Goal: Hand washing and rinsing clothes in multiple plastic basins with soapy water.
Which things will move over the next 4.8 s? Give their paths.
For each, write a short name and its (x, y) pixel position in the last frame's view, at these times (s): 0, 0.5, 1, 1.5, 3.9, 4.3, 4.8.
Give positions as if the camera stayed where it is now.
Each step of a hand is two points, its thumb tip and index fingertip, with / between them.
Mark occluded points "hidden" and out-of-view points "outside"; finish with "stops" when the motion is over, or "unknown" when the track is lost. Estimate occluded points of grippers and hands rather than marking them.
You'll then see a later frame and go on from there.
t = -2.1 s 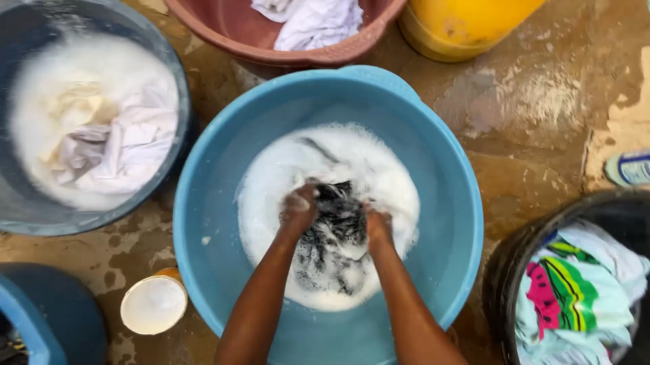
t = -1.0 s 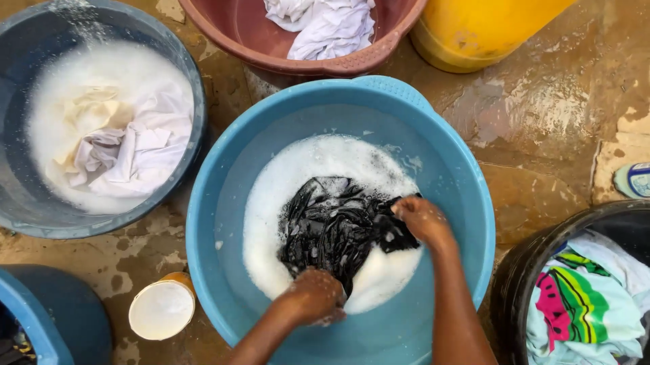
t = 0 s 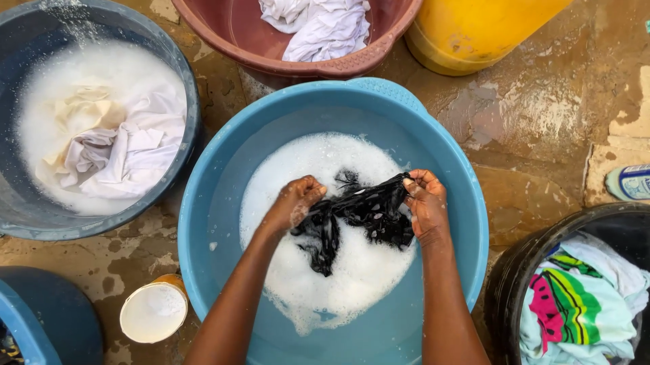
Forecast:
black polka-dot garment: (357, 211) (357, 210) (340, 209) (359, 186) (331, 189) (331, 189) (322, 186)
blue scrub brush: (552, 250) (552, 250) (552, 250) (552, 250) (545, 248) (590, 227) (333, 252)
small foamy soap piece: hidden hidden hidden hidden (113, 298) (160, 249) (209, 251)
left hand: (324, 192)/(324, 198) (311, 199)/(305, 208) (335, 211)/(328, 200) (268, 184)/(268, 186) (104, 283)/(108, 285) (143, 242)/(140, 243) (196, 241)/(202, 248)
right hand: (406, 181)/(408, 179) (432, 169)/(432, 166) (360, 189)/(353, 190) (469, 159)/(465, 160) (529, 261)/(530, 267) (561, 244)/(596, 232) (361, 176)/(371, 177)

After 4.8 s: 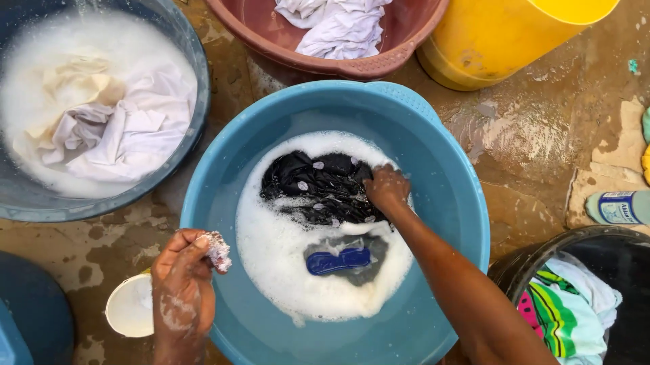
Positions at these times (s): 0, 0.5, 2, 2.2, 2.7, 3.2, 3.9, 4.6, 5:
black polka-dot garment: (323, 189) (406, 194) (394, 204) (393, 199) (389, 205) (386, 197) (388, 199) (395, 200) (395, 197)
blue scrub brush: (338, 261) (338, 261) (468, 207) (411, 186) (466, 218) (436, 191) (450, 188) (462, 216) (452, 208)
small foamy soap piece: (215, 250) (386, 195) hidden hidden hidden hidden hidden hidden hidden
left hand: (202, 239)/(208, 246) (393, 201)/(393, 205) (463, 210)/(437, 186) (422, 191)/(408, 180) (453, 216)/(443, 200) (446, 193)/(428, 186) (446, 191)/(429, 179) (455, 205)/(436, 189) (456, 206)/(439, 194)
right hand: (363, 181)/(373, 183) (478, 174)/(474, 179) (453, 195)/(452, 180) (464, 195)/(454, 171) (464, 181)/(457, 187) (467, 182)/(468, 173) (466, 176)/(465, 188) (474, 203)/(466, 178) (468, 177)/(472, 179)

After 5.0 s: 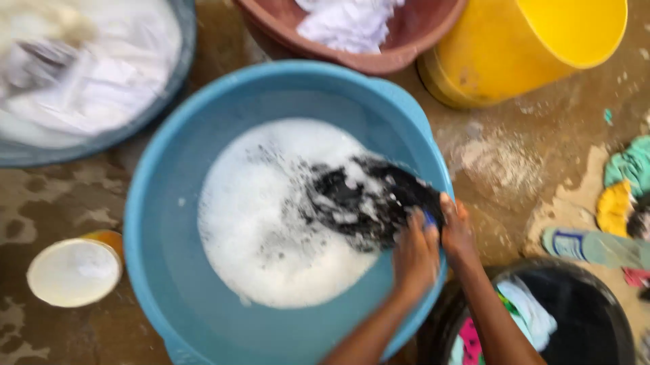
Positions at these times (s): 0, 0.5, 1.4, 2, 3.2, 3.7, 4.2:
blue scrub brush: (425, 223) (390, 188) (399, 177) (234, 158) (372, 174) (419, 208) (395, 175)
left hand: (428, 220)/(413, 205) (397, 188)/(385, 183) (410, 184)/(390, 174) (253, 161)/(225, 148) (387, 174)/(375, 171) (416, 198)/(404, 191) (399, 175)/(387, 171)
right hand: (444, 194)/(447, 196) (453, 224)/(449, 195) (449, 223)/(444, 201) (425, 199)/(445, 192) (443, 176)/(434, 176) (441, 195)/(440, 187) (441, 189)/(445, 179)

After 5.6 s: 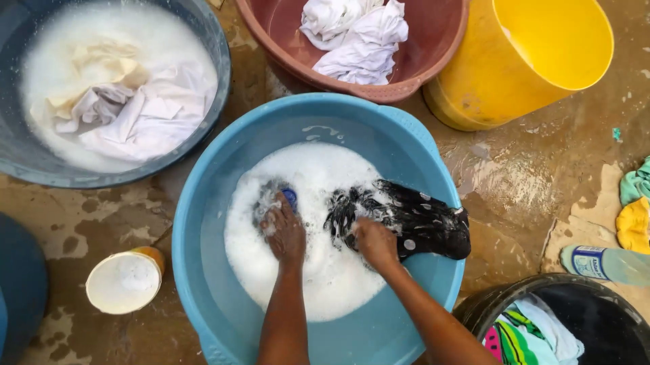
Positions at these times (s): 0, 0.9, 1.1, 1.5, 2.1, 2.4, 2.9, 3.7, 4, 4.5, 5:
black polka-dot garment: (401, 220) (394, 226) (413, 231) (383, 223) (377, 226) (387, 230) (387, 227) (408, 223) (395, 231) (390, 223) (414, 225)
blue scrub brush: (286, 201) (295, 198) (371, 209) (405, 213) (404, 205) (439, 239) (395, 203) (273, 194) (431, 227) (440, 222) (398, 207)
left hand: (295, 211)/(280, 198) (304, 217)/(288, 196) (379, 219)/(367, 197) (416, 227)/(402, 211) (413, 212)/(397, 201) (438, 239)/(426, 223) (408, 208)/(393, 200) (282, 203)/(263, 185) (427, 240)/(416, 212) (441, 227)/(423, 209) (411, 211)/(403, 211)
right hand: (357, 232)/(357, 228) (463, 218)/(474, 228) (457, 223)/(453, 237) (465, 228)/(455, 245) (466, 232)/(461, 254) (465, 249)/(462, 240) (457, 245)/(473, 235) (460, 202)/(456, 208) (452, 232)/(464, 249) (464, 244)/(461, 223) (460, 238)/(456, 213)

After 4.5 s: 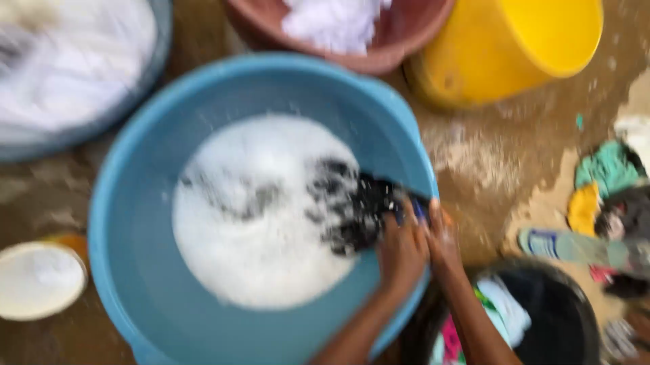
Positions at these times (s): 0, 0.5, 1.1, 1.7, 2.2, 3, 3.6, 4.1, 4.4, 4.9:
black polka-dot garment: (361, 208) (385, 211) (369, 210) (386, 212) (355, 203) (340, 210) (360, 218) (381, 209) (360, 210) (378, 203)
blue scrub brush: (413, 212) (369, 193) (408, 234) (235, 171) (241, 170) (243, 167) (408, 216) (388, 206) (377, 201) (323, 178)
left hand: (414, 218)/(397, 197) (383, 199)/(374, 197) (403, 232)/(391, 210) (252, 178)/(226, 157) (247, 188)/(235, 164) (240, 189)/(238, 163) (412, 220)/(397, 201) (372, 203)/(356, 190) (393, 205)/(384, 198) (370, 191)/(358, 186)
right hand: (434, 232)/(432, 210) (430, 225)/(429, 199) (423, 222)/(427, 212) (330, 208)/(344, 211) (384, 200)/(377, 197) (374, 197)/(366, 199) (430, 227)/(433, 211) (433, 228)/(431, 201) (430, 218)/(434, 215) (436, 211)/(427, 218)

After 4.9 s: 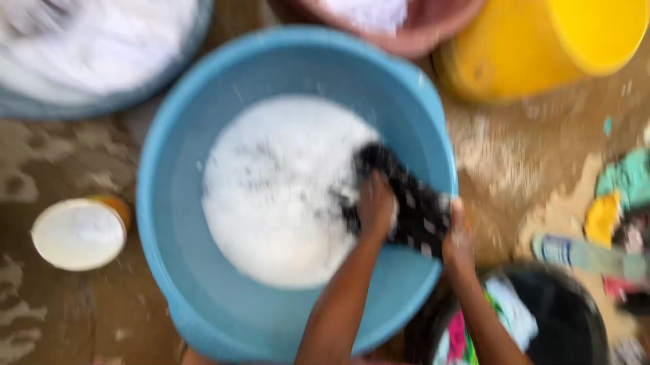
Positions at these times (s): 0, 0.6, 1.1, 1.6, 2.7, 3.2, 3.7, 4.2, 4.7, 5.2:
black polka-dot garment: (401, 203) (384, 209) (408, 226) (414, 225) (397, 214) (391, 216) (404, 211) (380, 211) (407, 219) (399, 217)
blue scrub brush: (350, 173) (291, 140) (278, 158) (388, 178) (300, 119) (458, 221) (407, 199) (399, 190) (391, 182) (429, 243)
left hand: (394, 191)/(383, 184) (303, 156)/(285, 138) (294, 169)/(271, 150) (399, 183)/(385, 179) (313, 136)/(295, 115) (461, 236)/(455, 200) (410, 214)/(407, 187) (318, 180)/(307, 159) (400, 192)/(388, 178) (430, 236)/(422, 214)
right hand: (460, 216)/(449, 223) (420, 199)/(446, 180) (464, 197)/(476, 208) (458, 246)/(458, 218) (449, 206)/(435, 219) (454, 239)/(452, 220) (450, 225)/(450, 212) (434, 222)/(432, 227) (452, 209)/(439, 232) (454, 214)/(441, 240)

